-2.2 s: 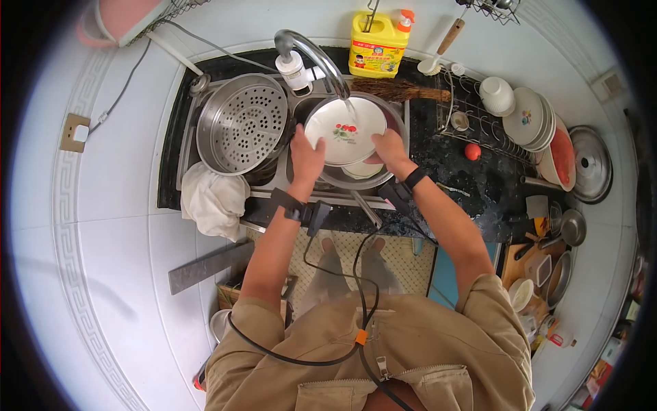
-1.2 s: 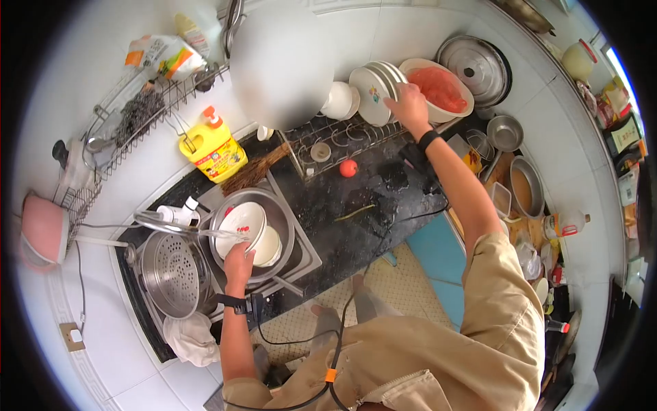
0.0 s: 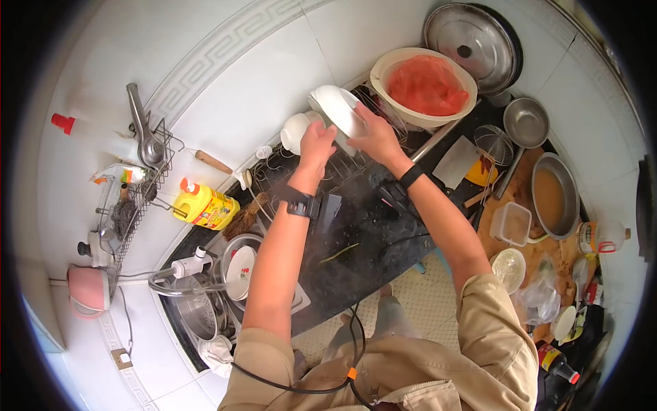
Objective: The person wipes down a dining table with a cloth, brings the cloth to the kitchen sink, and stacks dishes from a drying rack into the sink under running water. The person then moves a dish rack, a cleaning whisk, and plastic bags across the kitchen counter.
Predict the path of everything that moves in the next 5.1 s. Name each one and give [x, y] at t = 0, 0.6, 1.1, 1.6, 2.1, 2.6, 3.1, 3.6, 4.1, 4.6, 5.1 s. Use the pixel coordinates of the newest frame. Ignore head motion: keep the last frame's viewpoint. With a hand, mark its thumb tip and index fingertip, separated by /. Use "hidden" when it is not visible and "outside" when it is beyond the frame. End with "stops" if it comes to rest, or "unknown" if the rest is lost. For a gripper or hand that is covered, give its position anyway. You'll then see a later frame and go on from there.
stack of white plates: [340, 113] [342, 110] [341, 108] [351, 97] [253, 257] [228, 277] [232, 274] [234, 269] [232, 269] [227, 300] [227, 300]
stack of white ribbed bowls: [298, 132] [298, 132] [298, 132] [298, 132] [298, 132] [298, 132] [298, 132] [306, 133] [281, 134] [223, 270] [217, 278]
left hand: [332, 124]/[322, 120] [346, 101]/[335, 103] [348, 105]/[341, 105] [358, 122]/[348, 111] [261, 289]/[254, 275] [225, 295]/[223, 284] [232, 291]/[230, 277] [231, 292]/[236, 276] [232, 291]/[235, 277] [222, 300]/[214, 286] [223, 301]/[215, 290]
right hand: [350, 139]/[360, 102] [361, 129]/[369, 90] [365, 123]/[369, 90] [373, 121]/[383, 90] [265, 266]/[269, 241] [232, 277]/[236, 270] [242, 257]/[248, 254] [305, 118]/[318, 127] [287, 118]/[282, 116] [214, 265]/[213, 260] [212, 291]/[212, 281]

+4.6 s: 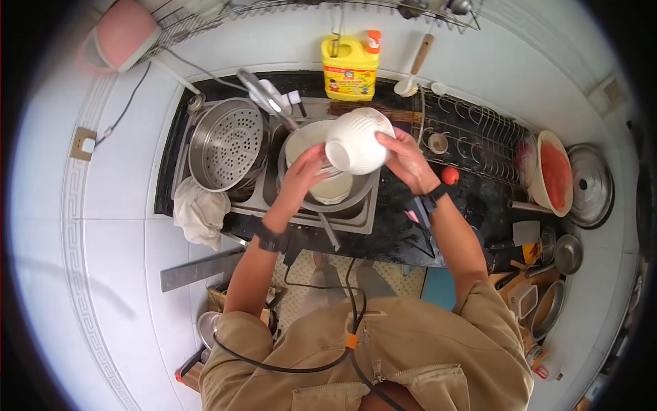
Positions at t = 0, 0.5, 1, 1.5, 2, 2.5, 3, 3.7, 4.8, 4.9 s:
stack of white ribbed bowls: [359, 141] [310, 138] [307, 135] [317, 132] [314, 142] [326, 157] hidden hidden hidden hidden
white bowl with green rim and lettering: [332, 188] [332, 188] [333, 190] [329, 195] [283, 194] [305, 149] [312, 149] stops
brown twig cleaning whisk: [382, 111] [382, 111] [382, 111] [382, 111] [382, 111] [382, 111] [366, 113] [385, 102] [290, 97] [280, 101]
left hand: [320, 166]/[323, 145] [293, 165]/[291, 147] [310, 183]/[306, 186] [308, 183]/[313, 190] [263, 191]/[263, 201] [290, 158]/[292, 166] [290, 159]/[283, 168] [265, 167]/[268, 168] [238, 172]/[254, 174] unknown
right hand: [378, 131]/[370, 125] [304, 146]/[310, 137] [302, 154]/[305, 140] [318, 150]/[325, 143] [317, 165]/[320, 162] [333, 180]/[331, 177] [394, 109]/[393, 107] [422, 116]/[415, 125] [335, 154]/[302, 159] [324, 158]/[293, 164]

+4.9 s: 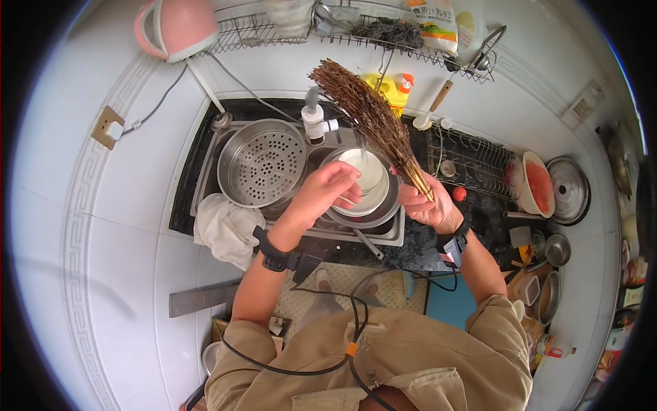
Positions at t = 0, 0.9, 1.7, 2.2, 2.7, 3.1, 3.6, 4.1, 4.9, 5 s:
brown twig cleaning whisk: [372, 119] [394, 145] [391, 160] stops
red tomato: [459, 193] [459, 193] [464, 197] [524, 246] [520, 251] stops
wire dish rack: [475, 164] [475, 164] [475, 164] [475, 164] [478, 166] [477, 186] [473, 189] [444, 211] [309, 340] [317, 342]
right hand: [413, 164]/[390, 167] [413, 163]/[411, 160] [462, 193]/[470, 192] [524, 245]/[530, 241] [528, 237]/[531, 233] [518, 209]/[506, 216] [515, 218]/[513, 217] [520, 255]/[518, 232] [277, 396]/[267, 393] [269, 375]/[270, 373]

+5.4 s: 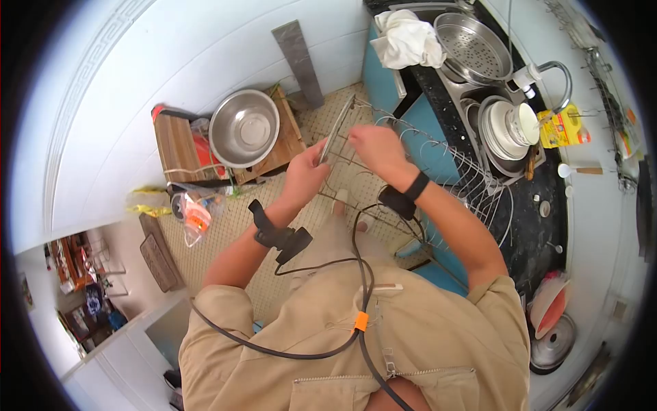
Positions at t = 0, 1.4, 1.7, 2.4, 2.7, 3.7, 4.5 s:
wire dish rack: [416, 177] [291, 199] [282, 193] [425, 45] [455, 37] [455, 45] [455, 45]
small beige cup: [544, 209] [544, 209] [544, 209] [544, 209] [544, 209] [545, 205] [545, 148]
left hand: [324, 164]/[327, 138] [245, 235]/[247, 230] [226, 231]/[229, 226] [323, 109]/[328, 97] [404, 43]/[401, 43] [431, 68]/[422, 62] [448, 53]/[440, 45]
right hand: [355, 141]/[358, 140] [138, 233]/[137, 231] [177, 192]/[182, 187] [496, 235]/[504, 226] [515, 241]/[521, 236] [544, 206]/[553, 203] [544, 150]/[555, 137]

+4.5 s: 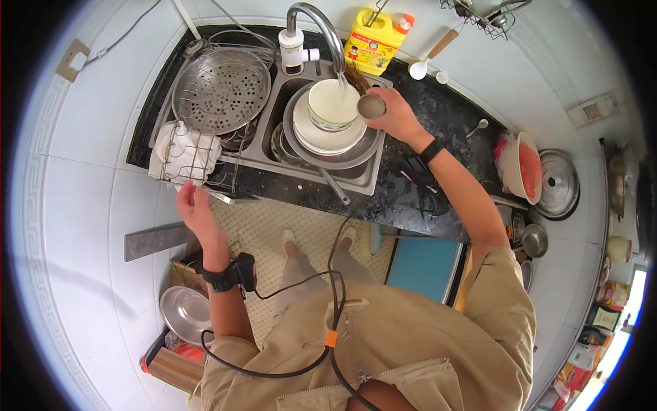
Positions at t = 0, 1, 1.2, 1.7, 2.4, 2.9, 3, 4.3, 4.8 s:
brown twig cleaning whisk: [356, 79] [360, 87] [359, 86] [375, 118] [414, 122] [469, 151] [457, 142] [448, 129] [450, 151]
small beige cup: [372, 106] [338, 104] stops
metal spoon: [478, 127] [478, 127] [478, 127] [478, 127] [478, 127] [478, 127] [478, 127] [478, 127] [414, 94]
small white cap: [419, 127] [419, 127] [419, 127] [419, 127] [419, 127] [419, 127] [419, 127] [421, 123] [417, 104]
left hand: [197, 185]/[189, 179] [238, 174]/[234, 164] [243, 172]/[240, 165] [254, 172]/[251, 166] [260, 176]/[257, 170] [365, 168]/[365, 161] [380, 166]/[381, 160] [422, 120]/[426, 117] [418, 99]/[419, 94]
right hand: [371, 119]/[368, 89] [377, 111]/[379, 100] [383, 115]/[385, 101] [388, 136]/[383, 131] [438, 143]/[435, 135] [462, 164]/[463, 164] [454, 164]/[457, 159] [464, 153]/[463, 143] [450, 182]/[455, 169]

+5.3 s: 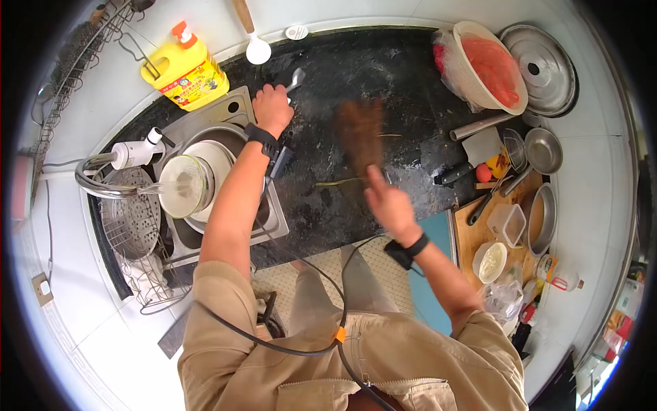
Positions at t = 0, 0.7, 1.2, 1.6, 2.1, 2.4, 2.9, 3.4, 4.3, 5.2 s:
brown twig cleaning whisk: [361, 139] [286, 75] [283, 69] [317, 57] [300, 83] [298, 112] [361, 74] [376, 76] [290, 97] [344, 134]
metal spoon: [295, 81] [274, 117] [286, 148] [286, 150] [289, 155] [278, 160] [256, 184] [246, 192] [265, 183] [303, 162]
small white cap: [288, 101] [280, 142] [292, 177] [290, 173] [293, 175] [286, 181] [266, 206] [257, 216] [272, 206] [304, 192]
left hand: [285, 104]/[282, 92] [271, 142]/[268, 135] [283, 180]/[279, 175] [278, 182]/[274, 174] [294, 178]/[284, 172] [291, 183]/[281, 182] [272, 207]/[263, 209] [261, 219]/[251, 213] [277, 210]/[269, 205] [316, 196]/[305, 189]
right hand: [369, 190]/[373, 164] [297, 98]/[297, 87] [308, 87]/[299, 72] [355, 70]/[343, 52] [352, 90]/[338, 71] [345, 142]/[329, 124] [366, 107]/[364, 89] [388, 104]/[390, 95] [311, 126]/[308, 111] [371, 177]/[376, 155]

